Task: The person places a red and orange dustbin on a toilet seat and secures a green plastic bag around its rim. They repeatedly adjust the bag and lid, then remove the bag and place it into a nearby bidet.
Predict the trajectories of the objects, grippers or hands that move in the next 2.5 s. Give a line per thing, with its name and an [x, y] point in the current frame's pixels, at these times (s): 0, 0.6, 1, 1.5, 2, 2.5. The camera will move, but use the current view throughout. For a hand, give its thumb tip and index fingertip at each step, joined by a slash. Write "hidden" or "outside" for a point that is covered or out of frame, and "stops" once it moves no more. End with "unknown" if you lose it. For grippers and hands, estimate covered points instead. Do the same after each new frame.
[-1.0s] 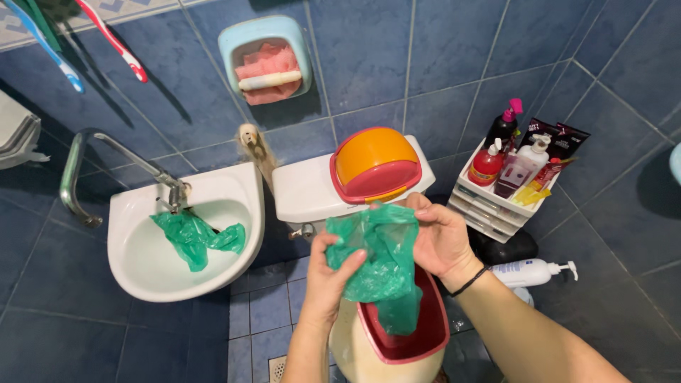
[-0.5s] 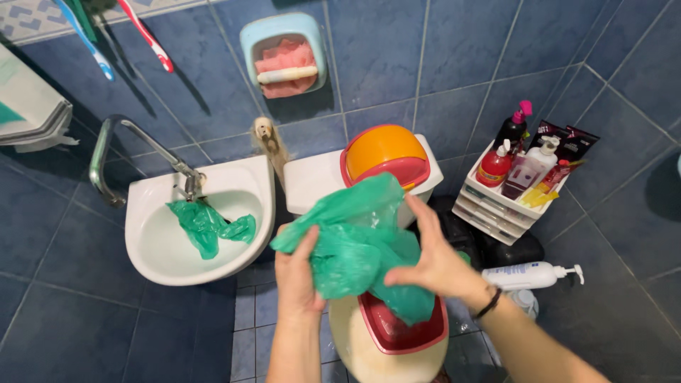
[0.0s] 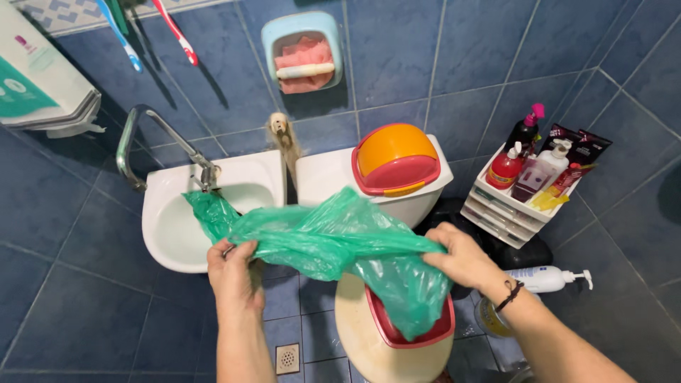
green plastic bag: [346, 247] [354, 233] [373, 280] [365, 260] [307, 251] [210, 228]
left hand: [250, 243]/[231, 233] [357, 283]/[301, 185] [351, 274]/[352, 264] [365, 288]/[355, 264] [247, 230]/[250, 221] [179, 241]/[174, 281]
right hand: [428, 258]/[424, 247] [416, 227]/[409, 214] [410, 277]/[402, 233] [372, 302]/[367, 263] [420, 291]/[403, 266] [444, 333]/[450, 302]

